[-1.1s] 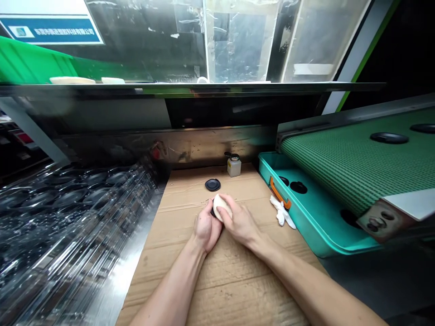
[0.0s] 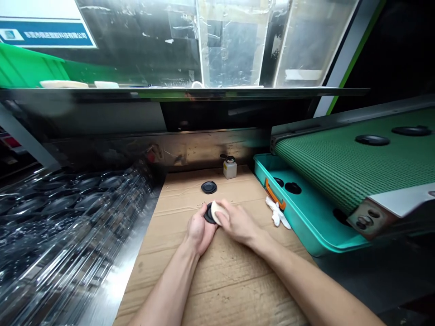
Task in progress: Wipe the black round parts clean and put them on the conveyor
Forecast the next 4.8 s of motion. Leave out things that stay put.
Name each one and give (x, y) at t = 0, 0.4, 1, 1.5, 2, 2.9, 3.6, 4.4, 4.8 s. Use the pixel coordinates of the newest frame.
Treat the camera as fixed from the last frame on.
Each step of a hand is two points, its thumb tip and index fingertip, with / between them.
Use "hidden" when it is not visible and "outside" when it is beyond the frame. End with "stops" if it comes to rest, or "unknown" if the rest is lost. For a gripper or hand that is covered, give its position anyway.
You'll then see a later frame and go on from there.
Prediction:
white round wiping pad: (216, 212) (219, 221) (217, 211) (237, 192) (220, 223) (227, 214) (230, 201) (238, 199) (218, 218)
right hand: (221, 213)/(219, 202) (219, 216)/(214, 215) (223, 205)/(220, 198) (235, 200)/(236, 187) (221, 216)/(218, 207) (226, 210)/(221, 212) (231, 200)/(227, 199) (243, 194)/(240, 192) (223, 209)/(222, 201)

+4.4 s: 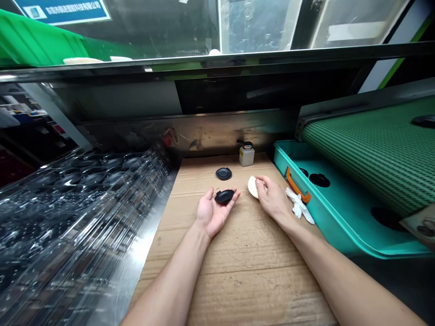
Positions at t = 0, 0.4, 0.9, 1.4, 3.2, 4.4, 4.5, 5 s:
white round wiping pad: (253, 187) (231, 204) (253, 187) (252, 189) hidden (220, 201) (231, 186) (235, 190)
black round plastic part: (224, 197) (222, 195) (219, 193) (230, 199) hidden (178, 226) stops
black round plastic part: hidden hidden hidden hidden (382, 95) (225, 196) (222, 199) (222, 201)
left hand: (214, 188)/(226, 187) (222, 187)/(233, 187) (212, 186)/(225, 184) (242, 209)/(224, 181) (394, 118)/(373, 90) (219, 189)/(226, 189) stops
right hand: (258, 181)/(256, 179) (236, 195)/(235, 187) (255, 185)/(256, 181) (254, 186)/(256, 182) (261, 185)/(257, 184) (226, 203)/(221, 194) (226, 204)/(221, 195) (232, 197)/(231, 187)

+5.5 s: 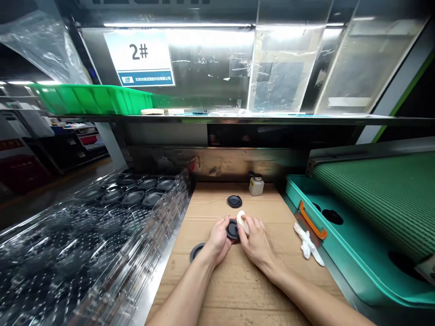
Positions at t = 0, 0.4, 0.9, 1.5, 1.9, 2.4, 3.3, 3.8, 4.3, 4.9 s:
white round wiping pad: (242, 221) (244, 206) (240, 216) (243, 226) (248, 212) (247, 216) (256, 215) (255, 216) (250, 215) (258, 215)
black round plastic part: (233, 230) (231, 230) (232, 222) (235, 223) (240, 223) (235, 224) (238, 222) stops
left hand: (232, 216)/(237, 217) (227, 217)/(230, 216) (229, 212)/(239, 211) (234, 214)/(241, 211) (236, 215)/(243, 212) (231, 215)/(240, 214) (231, 214)/(241, 209) (249, 229)/(237, 204) (251, 234)/(234, 200) (250, 230)/(238, 207)
right hand: (243, 226)/(242, 218) (244, 207)/(246, 202) (237, 231)/(232, 218) (241, 229)/(241, 216) (243, 221)/(244, 213) (246, 221)/(245, 215) (257, 215)/(257, 209) (257, 216)/(256, 210) (255, 216)/(251, 208) (261, 213)/(260, 211)

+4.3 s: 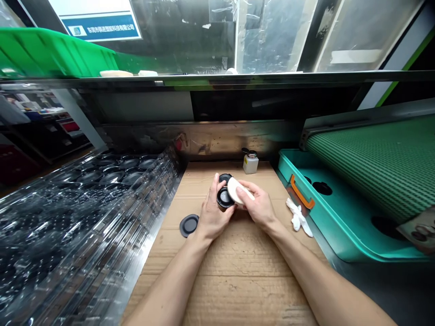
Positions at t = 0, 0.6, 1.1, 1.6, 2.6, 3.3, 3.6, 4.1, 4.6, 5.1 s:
white round wiping pad: (237, 190) (246, 190) (245, 191) (247, 190) hidden hidden hidden hidden (244, 186) (222, 204)
black round plastic part: (225, 197) (225, 196) (220, 184) (226, 174) (210, 186) stops
black round plastic part: (322, 188) (322, 188) (322, 188) (322, 188) hidden hidden hidden (249, 184) (217, 192) (219, 198)
left hand: (235, 208)/(218, 176) (235, 205)/(222, 182) (224, 178)/(221, 182) (238, 175)/(225, 172) unknown
right hand: (240, 190)/(238, 184) (248, 189)/(248, 187) stops

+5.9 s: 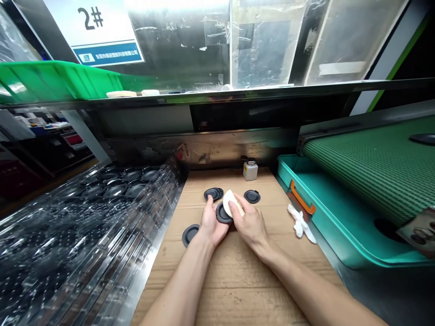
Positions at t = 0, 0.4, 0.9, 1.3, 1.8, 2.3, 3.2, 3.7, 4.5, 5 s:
white round wiping pad: (231, 203) (223, 214) (223, 213) (234, 206) (239, 214) (236, 222) (248, 200) (246, 203) (245, 203) (248, 199)
left hand: (215, 195)/(232, 196) (221, 197)/(233, 196) (216, 199)/(231, 200) (210, 194)/(221, 195) (220, 197)/(232, 199) (224, 199)/(234, 201) (220, 200)/(230, 200) (219, 201)/(235, 203) (220, 200)/(239, 209) (218, 196)/(240, 202)
right hand: (233, 204)/(233, 194) (229, 211)/(228, 199) (230, 212)/(230, 199) (237, 202)/(234, 196) (234, 212)/(231, 210) (235, 216)/(232, 216) (249, 196)/(248, 190) (246, 201)/(244, 196) (245, 201)/(244, 198) (250, 195)/(250, 191)

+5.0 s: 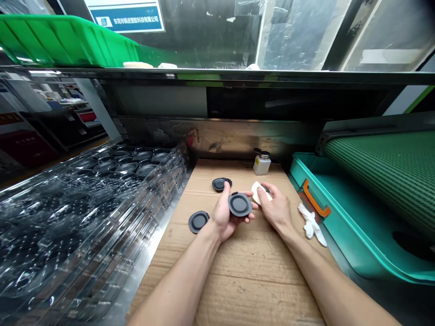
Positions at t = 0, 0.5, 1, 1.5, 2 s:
white round wiping pad: (259, 192) (254, 193) (240, 205) (251, 197) (258, 197)
black round plastic part: (240, 205) (232, 202) (232, 203) (239, 196) (248, 201)
left hand: (231, 184)/(252, 193) (220, 185)/(238, 193) (224, 185)/(244, 196) (252, 195)/(239, 180) (264, 210)/(239, 177)
right hand: (262, 188)/(261, 184) (256, 191)/(256, 184) (244, 197)/(238, 194) (255, 192)/(252, 190) (254, 194)/(250, 191)

